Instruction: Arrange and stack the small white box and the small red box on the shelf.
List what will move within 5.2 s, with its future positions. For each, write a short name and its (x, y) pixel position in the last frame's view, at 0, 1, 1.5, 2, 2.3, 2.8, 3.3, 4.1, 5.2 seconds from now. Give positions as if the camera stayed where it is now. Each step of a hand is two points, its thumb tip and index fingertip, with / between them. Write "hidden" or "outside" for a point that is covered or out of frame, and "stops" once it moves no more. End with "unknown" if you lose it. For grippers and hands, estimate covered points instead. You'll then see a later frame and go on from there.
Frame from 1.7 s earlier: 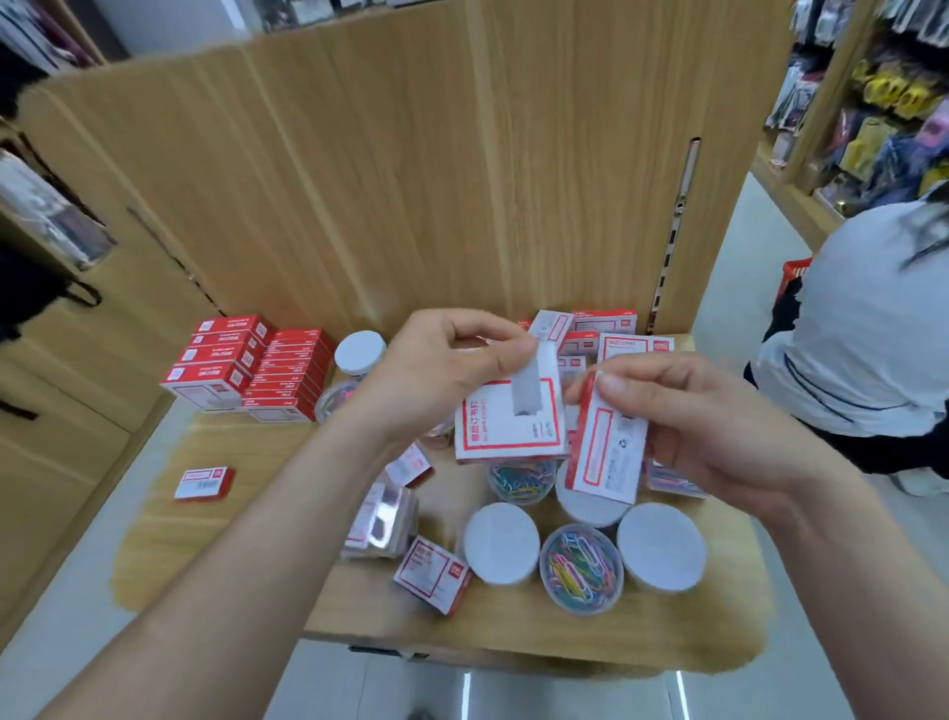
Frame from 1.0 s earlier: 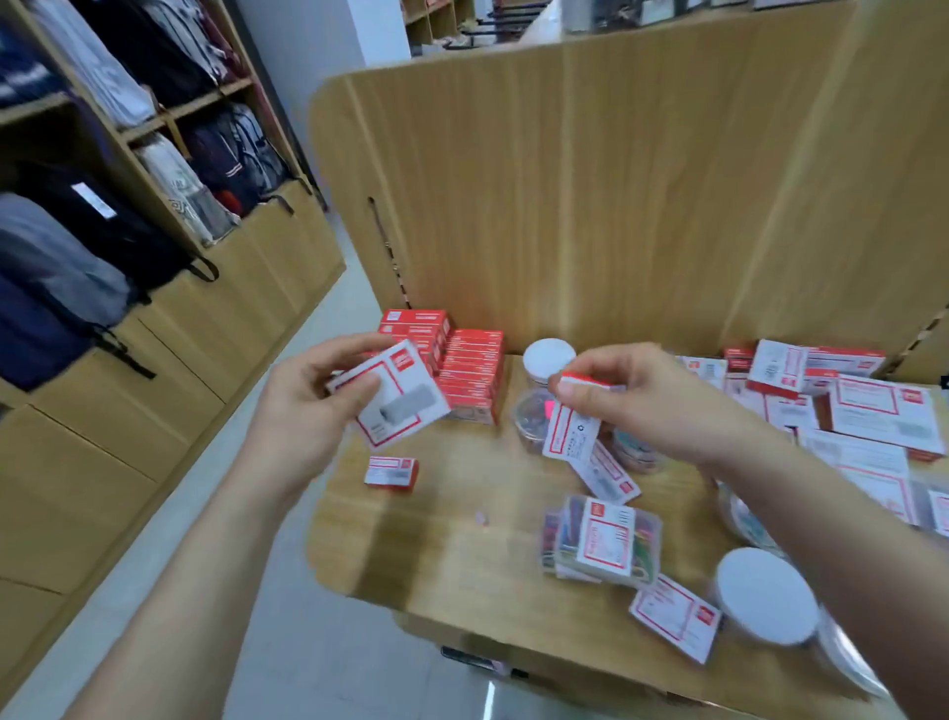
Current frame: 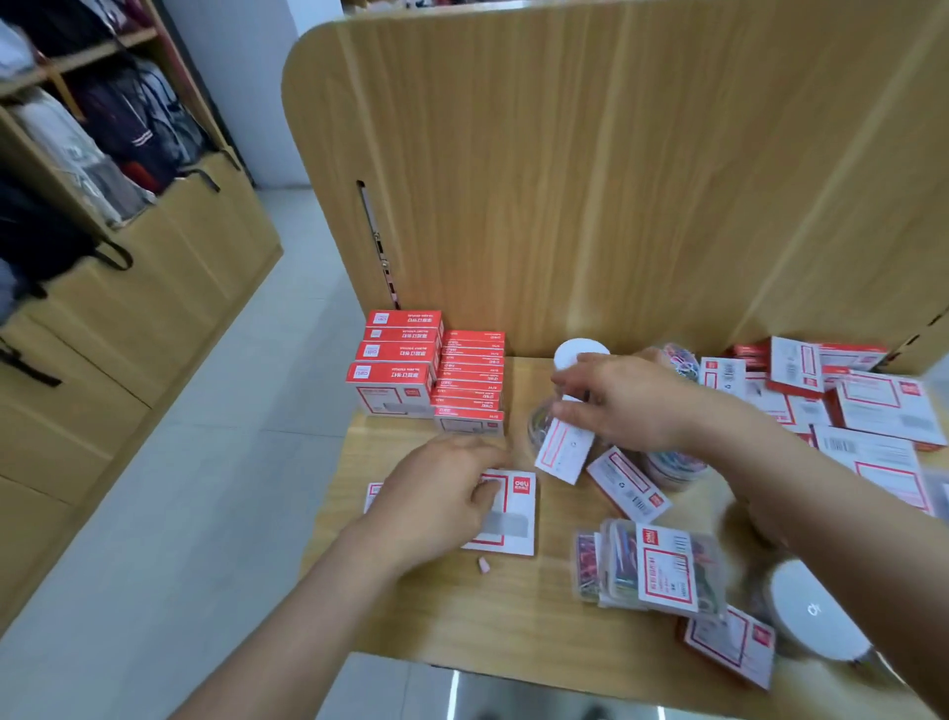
flat square red-and-white staple box: (498, 512) (492, 512) (492, 512) (492, 512) (492, 512) (492, 512) (479, 509) (519, 325) (526, 335)
small red-and-white staple box: (566, 442) (462, 421) (467, 421) (446, 418) stops
left hand: (492, 471)/(515, 456) (433, 436)/(425, 416) (446, 431)/(436, 413) (347, 329)/(343, 319) (382, 327)/(392, 320) (358, 324)/(349, 311) (443, 512)/(440, 443) (481, 404)/(495, 382) (499, 366)/(519, 334)
right hand: (551, 401)/(568, 407) (474, 441)/(493, 383) (487, 418)/(506, 417) (473, 330)/(496, 325) (467, 347)/(465, 344) (466, 373)/(462, 343) (480, 562)/(474, 465) (530, 314)/(519, 301) (583, 354)/(580, 327)

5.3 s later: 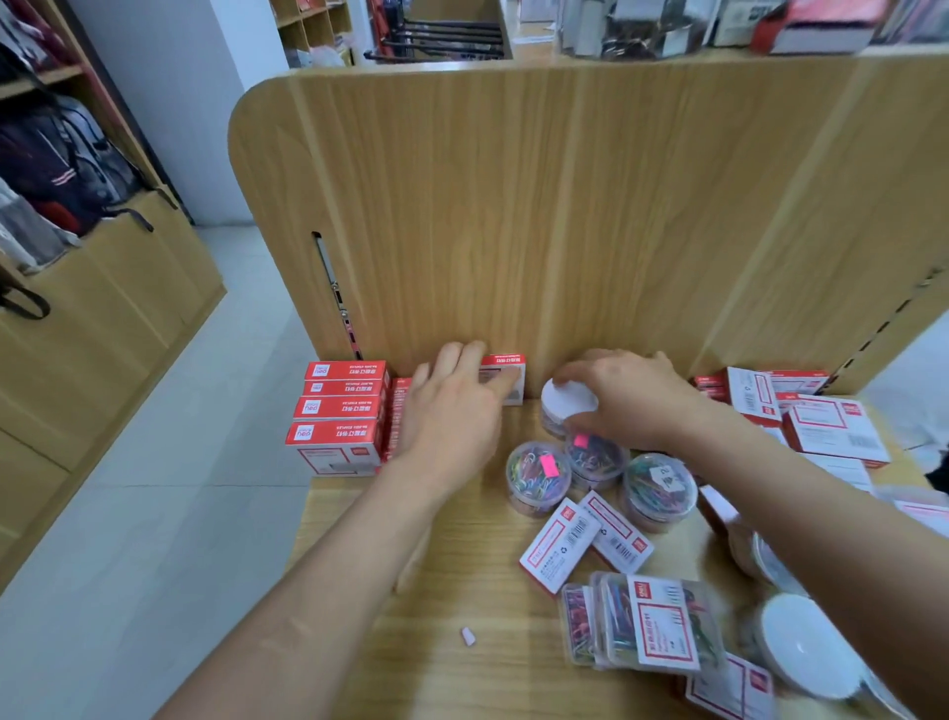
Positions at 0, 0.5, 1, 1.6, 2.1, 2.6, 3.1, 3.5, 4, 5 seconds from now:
white-lidded round tub of paper clips: (569, 404) (571, 403) (666, 467) (733, 561) (718, 565) stops
small red-and-white staple box: (692, 419) (692, 419) (694, 417) (696, 415) (688, 355) (644, 392) (654, 395) (611, 440) (560, 449) (425, 530)
small red-and-white staple box: (753, 393) (753, 393) (753, 393) (753, 393) (763, 400) (766, 371) (748, 381) (670, 399) (601, 429) (454, 491)
left hand: (484, 411)/(507, 370) (488, 390)/(514, 363) (487, 406)/(520, 368) (707, 447)/(715, 382) (684, 324)/(726, 348) (670, 381)/(675, 399) (676, 397)/(665, 345) (623, 391)/(636, 402) (619, 427)/(618, 415) (417, 528)/(408, 508)
right hand: (563, 415)/(554, 375) (553, 413)/(584, 376) (662, 497)/(623, 410) (725, 602)/(711, 512) (827, 435)/(751, 357) (752, 387)/(741, 368) (768, 358)/(722, 367) (692, 425)/(664, 370) (640, 390)/(615, 362) (453, 496)/(442, 483)

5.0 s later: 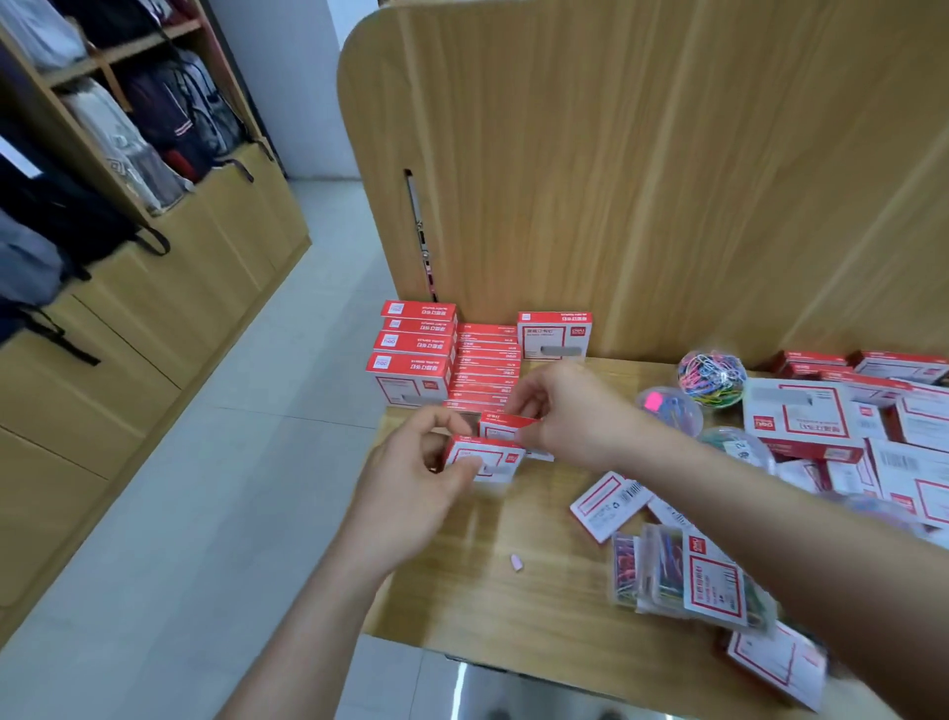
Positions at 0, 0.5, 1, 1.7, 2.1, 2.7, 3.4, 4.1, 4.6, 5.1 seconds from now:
small red-and-white staple box: (483, 460) (467, 447) (473, 446) (481, 440) stops
small red-and-white staple box: (513, 432) (501, 437) (483, 429) stops
large red-and-white staple box: (801, 417) (801, 417) (801, 417) (801, 417) (801, 417) (801, 417) (805, 416) (849, 362) (624, 371) (392, 389)
left hand: (477, 457)/(471, 437) (458, 447)/(449, 431) (460, 453)/(453, 434) (457, 430)/(459, 366) (457, 432)/(451, 411) (447, 431)/(455, 415) (789, 421)/(788, 393) (906, 418)/(891, 289) (551, 397)/(538, 383) (382, 387)/(350, 322)
right hand: (512, 436)/(503, 422) (517, 431)/(522, 407) (517, 436)/(516, 416) (510, 446)/(496, 425) (516, 453)/(509, 443) (620, 399)/(596, 373) (854, 455)/(836, 383) (866, 369)/(858, 316) (646, 361)/(627, 332) (401, 386)/(387, 354)

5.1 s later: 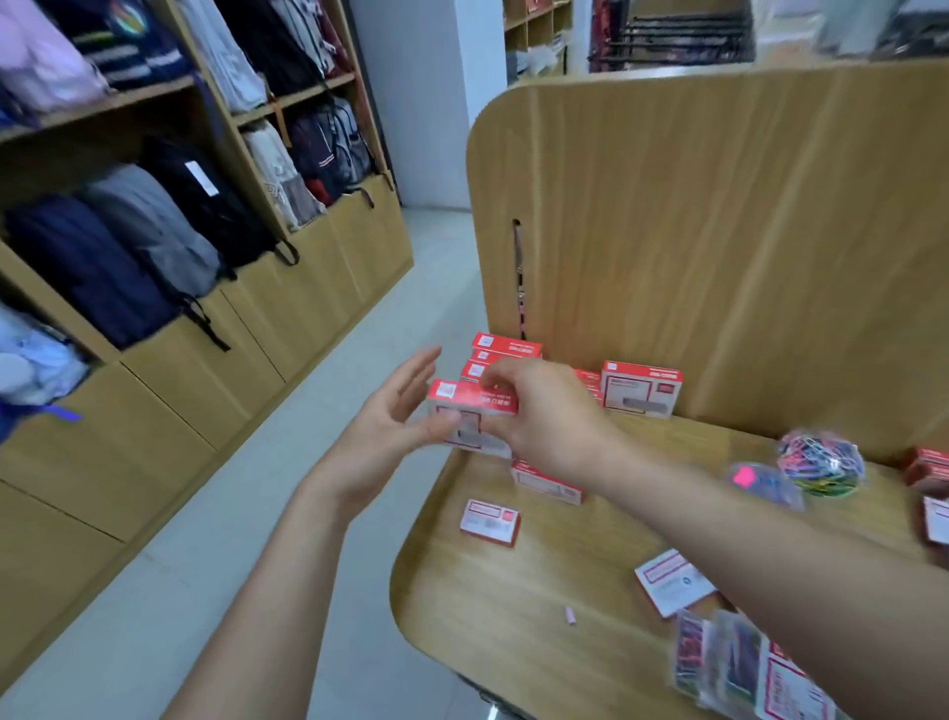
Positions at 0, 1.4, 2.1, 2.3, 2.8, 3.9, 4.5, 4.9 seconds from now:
small red-and-white staple box: hidden hidden hidden hidden outside outside (858, 495) (719, 498)
small red-and-white staple box: hidden hidden hidden hidden hidden outside (943, 535) (784, 530)
tiny red-and-white staple box: hidden hidden hidden hidden hidden (919, 468) (674, 492) (605, 559)
tiny red-and-white staple box: hidden hidden hidden hidden hidden (941, 493) (685, 509) (643, 553)
left hand: (466, 414)/(445, 350) (487, 364)/(479, 328) (764, 480)/(805, 475) (933, 492)/outside outside outside (730, 528)/(733, 498) (625, 588)/(632, 528)
right hand: (482, 415)/(474, 384) (508, 391)/(503, 358) outside outside outside outside (885, 503)/(844, 467) (722, 496)/(694, 467)

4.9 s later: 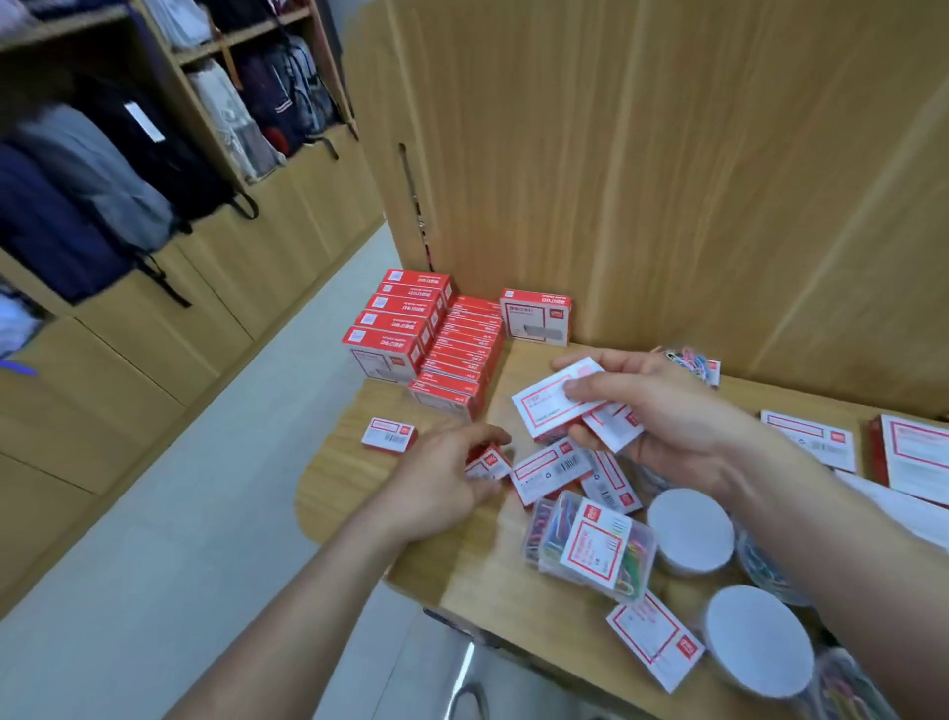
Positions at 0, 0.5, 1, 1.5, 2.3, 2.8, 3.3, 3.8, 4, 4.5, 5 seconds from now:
small red-and-white staple box: (560, 396) (496, 382) (444, 370) (414, 358) (428, 391) (428, 408) (418, 411) stops
small red-and-white staple box: (609, 420) (543, 410) (529, 383) (514, 358) (443, 370) (436, 397) (428, 398) stops
tiny red-and-white staple box: (486, 465) (470, 455) stops
tiny red-and-white staple box: (503, 456) (475, 506) stops
left hand: (498, 486)/(511, 437) (503, 423)/(504, 342) (432, 366)/(463, 370) (440, 378)/(420, 350) (430, 398)/(428, 353) (424, 416)/(430, 380) (425, 413)/(417, 374) (416, 404)/(418, 369) (416, 408)/(419, 368) (387, 458)/(394, 428) (361, 433)/(395, 431)
right hand: (560, 393)/(544, 372) (496, 376)/(477, 370) (511, 391)/(472, 354) (497, 347)/(494, 346) (453, 394)/(451, 366) (481, 434)/(475, 440) (442, 416)/(431, 393) (437, 421)/(424, 408) (435, 416)/(428, 394) (454, 456)/(474, 432) (461, 456)/(462, 442)

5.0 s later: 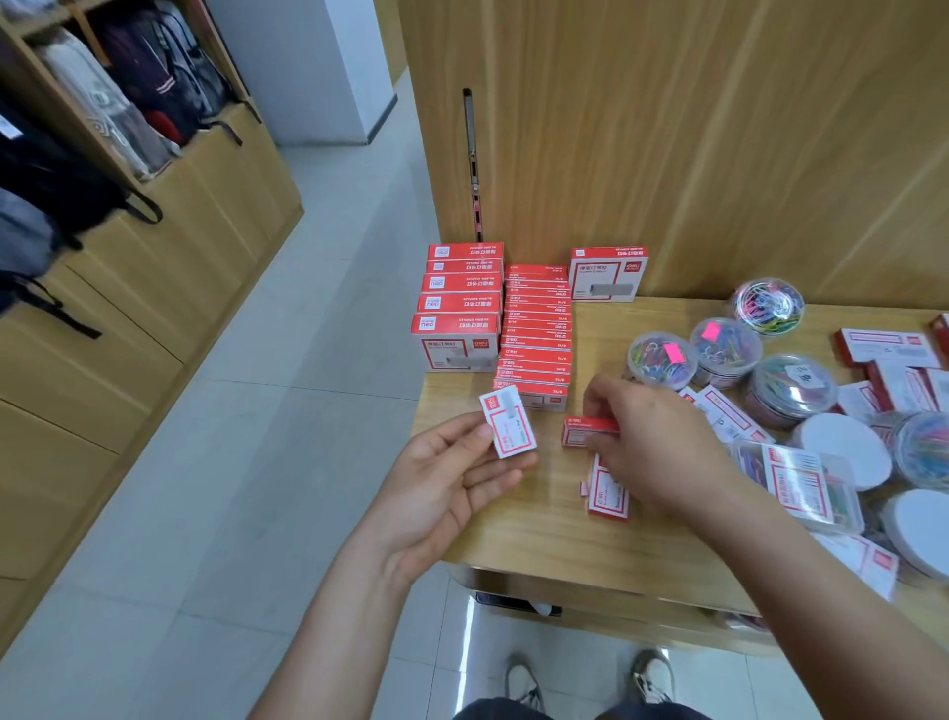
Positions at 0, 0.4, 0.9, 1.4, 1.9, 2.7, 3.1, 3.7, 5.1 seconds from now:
tiny red-and-white staple box: (507, 420) (504, 426) (516, 448) (506, 456) (496, 464) (490, 455) (502, 463) (491, 470) hidden
tiny red-and-white staple box: (590, 432) (572, 413) (559, 439) (517, 440) (505, 446) (501, 473) (528, 471) (495, 480) hidden
tiny red-and-white staple box: (608, 488) (608, 488) (608, 488) (608, 488) (594, 452) (559, 448) (515, 454) (494, 456) (617, 457)
left hand: (490, 427)/(511, 419) (508, 440)/(499, 379) (493, 444)/(529, 418) (499, 454)/(509, 416) (503, 471)/(505, 431) (488, 446)/(495, 441) (523, 472)/(518, 425) (483, 488)/(487, 411) (649, 427)/(656, 394)
right hand: (587, 430)/(592, 414) (573, 414)/(558, 396) (570, 438)/(559, 420) (569, 443)/(537, 408) (575, 481)/(565, 426) (554, 445)/(556, 433) (521, 476)/(516, 443) (496, 469)/(488, 406) (800, 319)/(787, 279)

